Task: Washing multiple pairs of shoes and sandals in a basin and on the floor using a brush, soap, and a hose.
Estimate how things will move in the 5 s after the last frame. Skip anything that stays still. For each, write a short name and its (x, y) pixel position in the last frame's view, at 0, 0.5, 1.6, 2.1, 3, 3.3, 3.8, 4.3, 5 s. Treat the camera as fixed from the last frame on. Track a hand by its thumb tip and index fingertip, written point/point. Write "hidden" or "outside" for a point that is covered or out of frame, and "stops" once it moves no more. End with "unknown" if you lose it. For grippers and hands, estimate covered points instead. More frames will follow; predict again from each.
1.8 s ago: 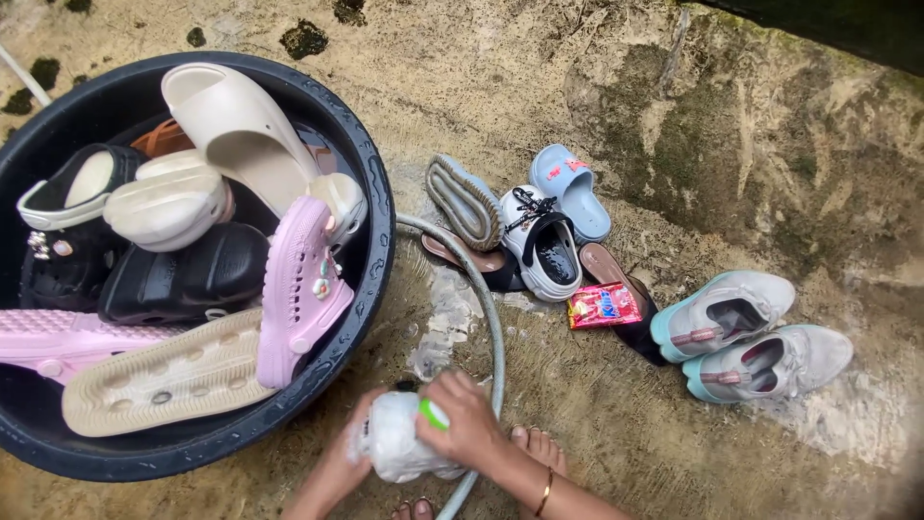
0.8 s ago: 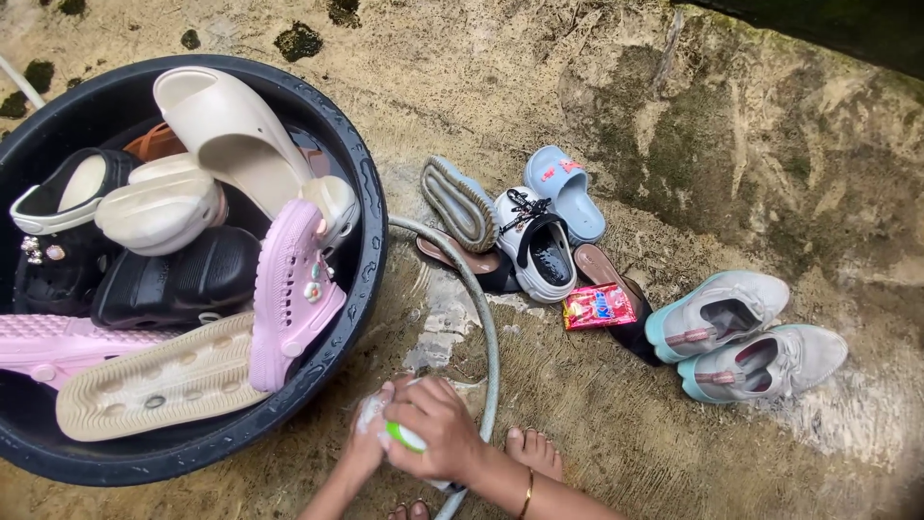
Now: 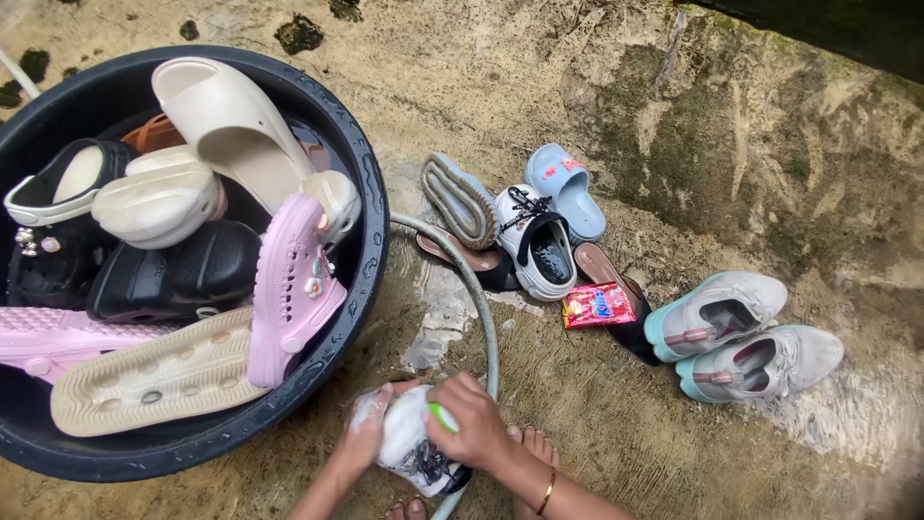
white clog with black strap and laces: (414, 441) (423, 442) (422, 451) (421, 448) (423, 459) (405, 463) (404, 486) (393, 466) (374, 458)
green and white scrub brush: (443, 417) (440, 384) (443, 391) (459, 401) (419, 416) (435, 434) (421, 417) (409, 431) (405, 430)
left hand: (387, 385)/(415, 387) (392, 390)/(415, 393) (391, 398)/(413, 408) (386, 396)/(406, 408) (388, 395)/(404, 397) (362, 381)/(375, 380) (383, 408)/(399, 423) (374, 390)/(386, 404) (361, 425)/(353, 411)
right hand: (437, 409)/(439, 404) (430, 379)/(430, 376) (436, 381)/(439, 388) (449, 383)/(452, 392) (406, 428)/(410, 405) (420, 444)/(426, 433) (406, 414)/(421, 404) (390, 451)/(399, 422) (398, 420)/(405, 418)

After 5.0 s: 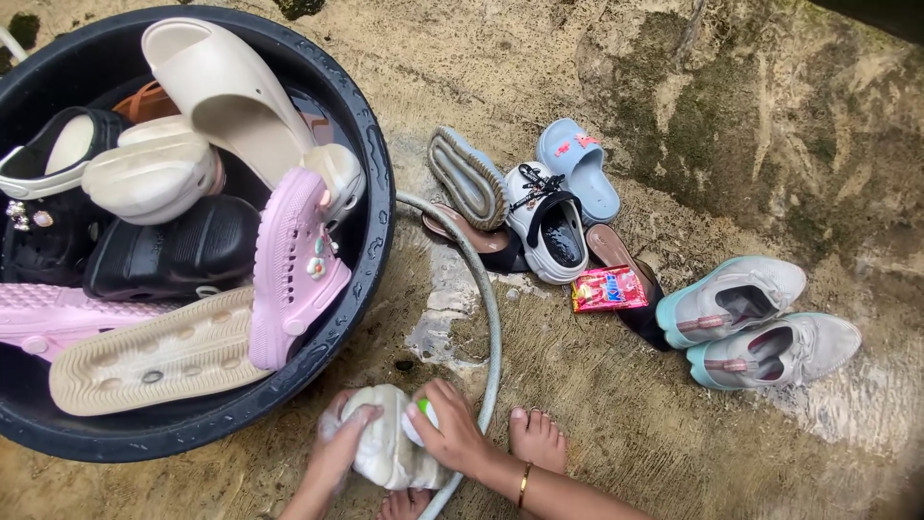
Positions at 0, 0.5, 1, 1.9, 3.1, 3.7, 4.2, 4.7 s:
white clog with black strap and laces: (390, 442) (408, 400) (432, 395) (433, 393) (423, 383) (432, 382) (423, 392) (425, 387)
green and white scrub brush: (422, 416) (430, 415) (439, 342) (438, 341) (448, 405) (447, 428) (454, 397) (459, 381)
left hand: (377, 409)/(369, 395) (412, 357)/(404, 359) (411, 352)/(405, 361) (402, 343)/(401, 356) (413, 359)/(387, 356) stops
right hand: (415, 407)/(422, 404) (417, 414)/(427, 399) (423, 352)/(435, 342) (426, 351)/(437, 342) (437, 408)/(450, 383) (441, 419)/(449, 398) (446, 396)/(461, 377) (456, 373)/(467, 367)

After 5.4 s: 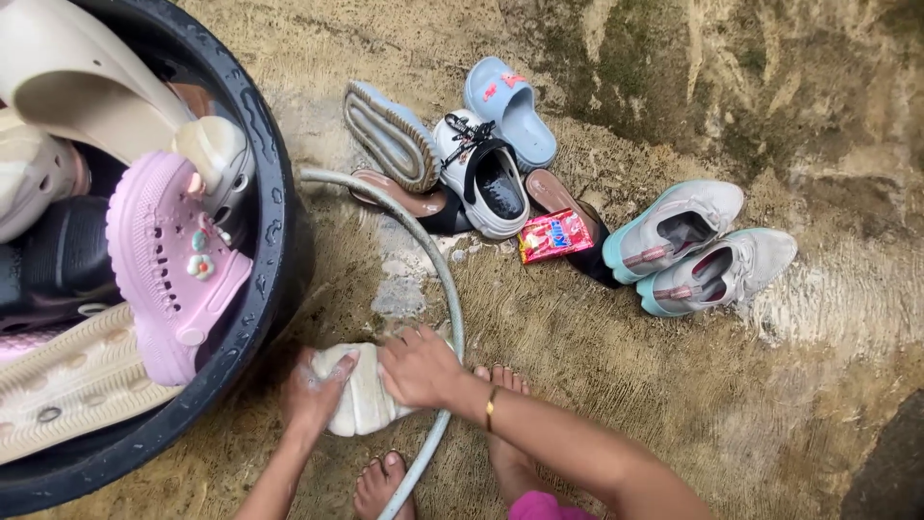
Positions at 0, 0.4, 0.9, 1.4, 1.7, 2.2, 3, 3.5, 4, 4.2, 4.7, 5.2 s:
white clog with black strap and laces: (365, 389) (371, 386) (374, 384) (379, 386) (379, 386) (386, 383) (383, 387) (386, 389) (395, 388) (385, 393) (405, 392) (404, 394)
green and white scrub brush: (394, 383) hidden hidden hidden hidden (399, 434) (421, 407) (433, 391) (445, 347) (447, 401) (425, 362) (439, 374)
left hand: (358, 355)/(329, 357) (358, 351)/(327, 352) (362, 353)/(333, 355) (365, 353)/(331, 353) (366, 352)/(335, 355) (364, 352)/(330, 351) (363, 351)/(338, 359) (359, 354)/(335, 359) (360, 355)/(333, 359) (359, 356)/(331, 361) (410, 392)/(375, 366) (376, 401)/(365, 389)
right hand: (388, 368)/(400, 354) (389, 350)/(401, 344) (394, 409)/(402, 396) (402, 412)/(411, 398) (406, 365)/(413, 360) (404, 437)/(413, 421) (427, 389)/(433, 389) (439, 370)/(439, 373) (445, 330)/(447, 331) (453, 379)/(454, 385) (429, 336)/(432, 348) (442, 357)/(442, 365)

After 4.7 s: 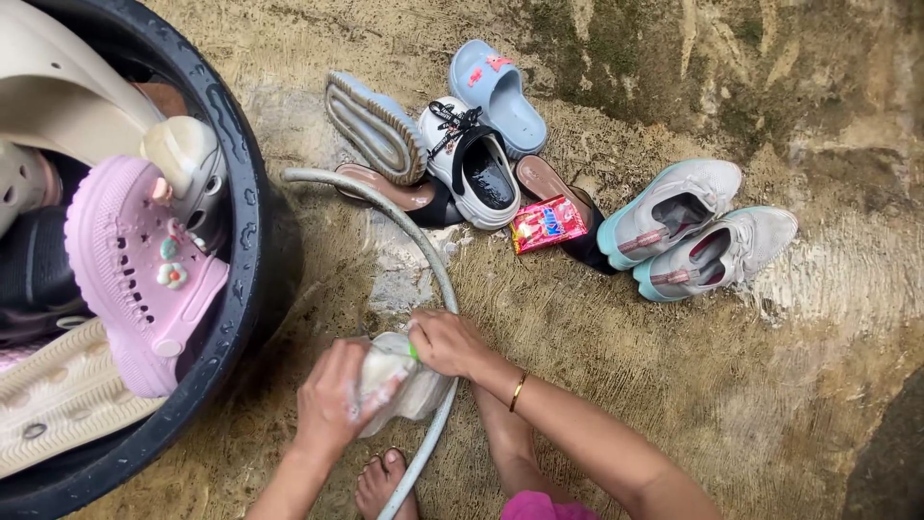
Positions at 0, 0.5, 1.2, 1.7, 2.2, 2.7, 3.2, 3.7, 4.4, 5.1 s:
white clog with black strap and laces: (393, 378) (393, 381) (389, 380) (383, 378) (372, 380) (369, 370) (377, 372) (367, 376) (382, 373) (381, 371)
green and white scrub brush: (414, 350) (428, 361) (427, 379) (415, 389) (374, 397) (402, 384) (420, 377) (396, 379) (414, 383) (401, 402)
left hand: (398, 378)/(363, 353) (364, 388)/(353, 377) (346, 378)/(354, 367) (348, 373)/(352, 362) (360, 367)/(356, 362) (324, 354)/(330, 335) (320, 356)/(323, 334) (332, 349)/(332, 331) (340, 346)/(340, 331) (346, 340)/(345, 327)
right hand: (417, 324)/(421, 336) (431, 344)/(431, 353) (427, 369)/(427, 370) (420, 381)/(415, 380) (386, 384)/(386, 375) (405, 374)/(405, 369) (422, 370)/(421, 367) (399, 375)/(400, 367) (413, 386)/(414, 371) (399, 404)/(402, 389)

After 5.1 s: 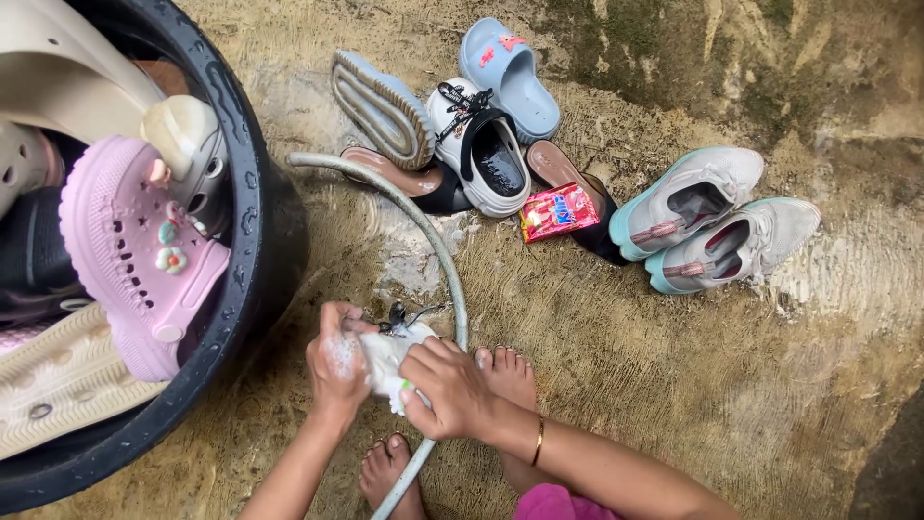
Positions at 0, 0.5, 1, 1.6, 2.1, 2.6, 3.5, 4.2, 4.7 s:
white clog with black strap and laces: (388, 361) (385, 368) (386, 364) (416, 368) (405, 378) (421, 393) (431, 421) (409, 402) (425, 432)
green and white scrub brush: (409, 391) (397, 337) (407, 390) (391, 313) (418, 352) (424, 345) (414, 379) (416, 368) (397, 399)
left hand: (354, 328)/(353, 316) (362, 327)/(354, 317) (358, 323)/(352, 310) (372, 333)/(375, 313) (417, 395)/(361, 323) (443, 427)/(422, 340) (435, 399)/(432, 363) (423, 419)/(421, 372) (423, 425)/(420, 366)
right hand: (406, 393)/(410, 378) (393, 332)/(398, 332) (410, 385)/(413, 374) (384, 293)/(393, 304) (402, 320)/(410, 332) (409, 358)/(414, 340) (403, 402)/(400, 381) (401, 388)/(403, 367) (393, 414)/(397, 385)

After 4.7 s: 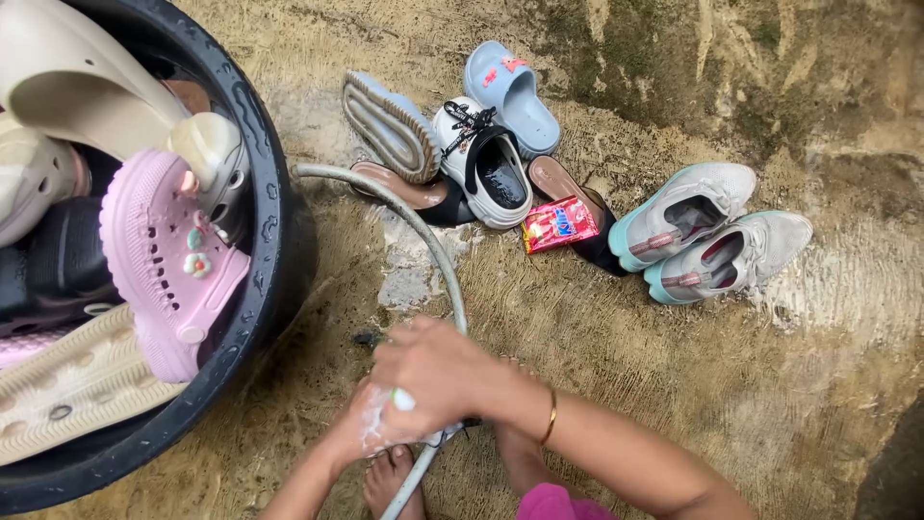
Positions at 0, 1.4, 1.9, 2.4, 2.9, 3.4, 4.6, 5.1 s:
white clog with black strap and laces: (430, 432) (395, 425) (417, 417) (382, 433) (410, 400) (397, 412) (380, 412) (376, 408)
green and white scrub brush: (401, 399) (438, 369) (368, 418) (414, 366) (367, 431) (405, 354) (427, 326) (418, 325)
left hand: (428, 425)/(424, 366) (380, 460)/(376, 386) (389, 450)/(395, 430) (353, 485)/(346, 419) (377, 454)/(354, 431) (393, 454)/(355, 393) (357, 438)/(337, 396) (346, 428)/(328, 411)
right hand: (397, 414)/(401, 385) (411, 385)/(429, 363) (365, 440)/(363, 418) (406, 375)/(407, 354) (369, 435)/(369, 425) (401, 361)/(412, 360) (416, 332)/(421, 337) (411, 338)/(419, 339)

